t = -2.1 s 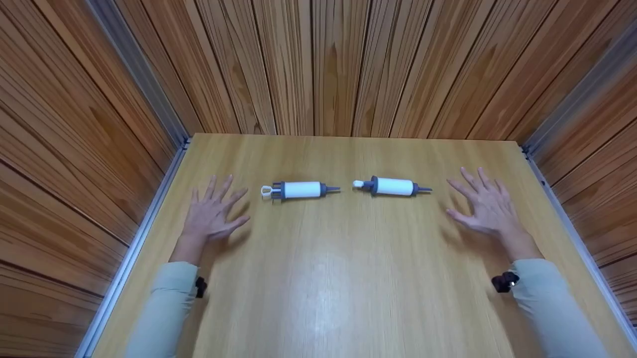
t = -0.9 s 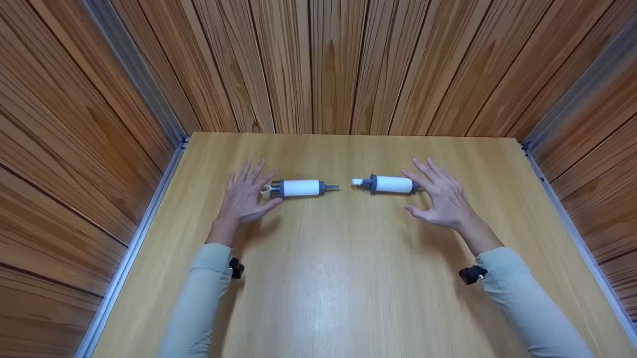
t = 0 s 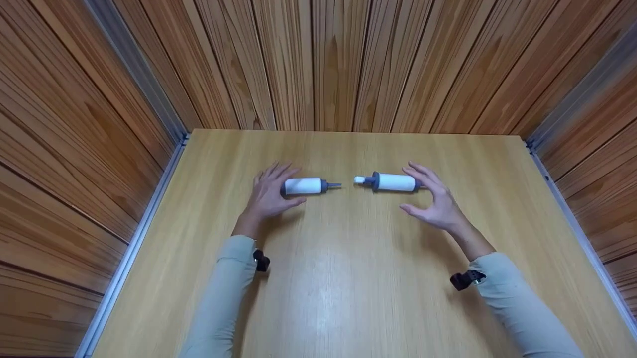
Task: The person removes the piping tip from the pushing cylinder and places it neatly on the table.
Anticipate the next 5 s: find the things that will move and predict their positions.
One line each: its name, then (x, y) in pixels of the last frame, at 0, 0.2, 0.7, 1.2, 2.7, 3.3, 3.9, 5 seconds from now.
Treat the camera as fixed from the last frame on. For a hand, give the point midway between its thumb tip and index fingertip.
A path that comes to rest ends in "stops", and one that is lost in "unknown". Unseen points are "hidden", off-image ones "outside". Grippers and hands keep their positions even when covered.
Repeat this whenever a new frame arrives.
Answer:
white pushing cylinder with loop handle: (299, 186) (299, 186) (299, 186) (300, 189) (298, 194) (301, 195) (311, 197) (335, 204)
gray piping tip with screw collar: (329, 185) (329, 185) (329, 185) (330, 185) (330, 191) (334, 193) (346, 195) (374, 204)
left hand: (307, 185) (308, 187) (307, 189) (305, 191) (300, 194) (304, 196) (313, 199) (337, 208)
right hand: (408, 189) (405, 191) (401, 192) (401, 191) (387, 199) (384, 199) (379, 199) (379, 205)

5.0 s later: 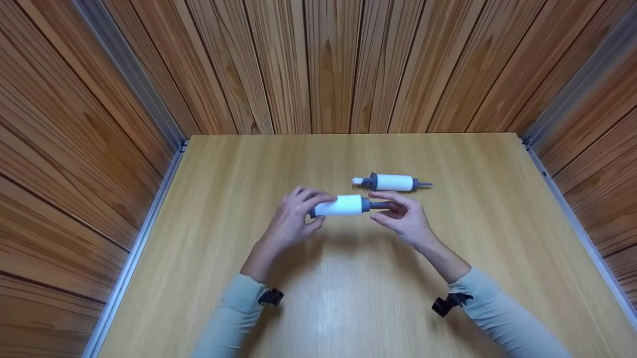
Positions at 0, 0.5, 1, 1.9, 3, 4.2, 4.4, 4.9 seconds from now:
white pushing cylinder with loop handle: (333, 206) (338, 211) (339, 214) (338, 218) stops
gray piping tip with screw collar: (372, 205) (376, 209) (379, 212) stops
left hand: (336, 209) (340, 213) (341, 218) (340, 220) stops

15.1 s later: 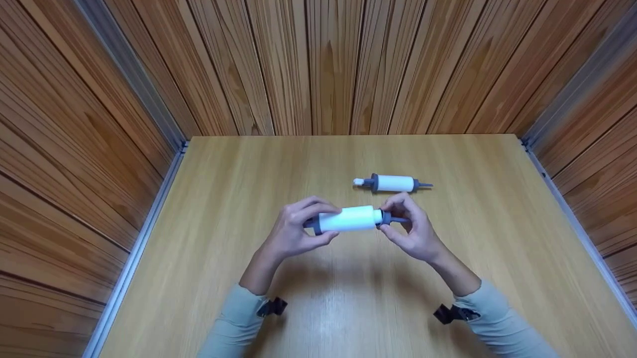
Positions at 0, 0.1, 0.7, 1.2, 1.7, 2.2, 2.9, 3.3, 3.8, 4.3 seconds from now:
white pushing cylinder with loop handle: (341, 219) (341, 219) (341, 218) (335, 215) (326, 210) (320, 209) (316, 209) stops
left hand: (343, 224) (342, 223) (341, 221) (335, 216) (326, 212) (321, 210) stops

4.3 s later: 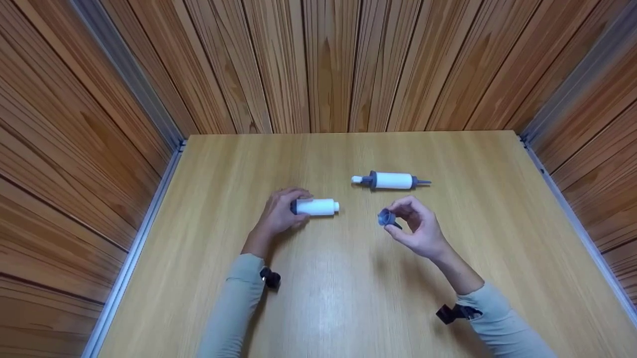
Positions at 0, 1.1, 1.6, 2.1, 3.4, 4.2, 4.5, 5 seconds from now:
gray piping tip with screw collar: (387, 218) (383, 214) (379, 214) (376, 212) (365, 209) (362, 211) (361, 211) (356, 209)
left hand: (316, 207) (319, 208) (328, 204) (341, 203) (360, 210) (360, 211) (359, 210) (354, 209)
right hand: (394, 219) (385, 215) (380, 214) (377, 212) (366, 209) (363, 210) (365, 209) (377, 210)

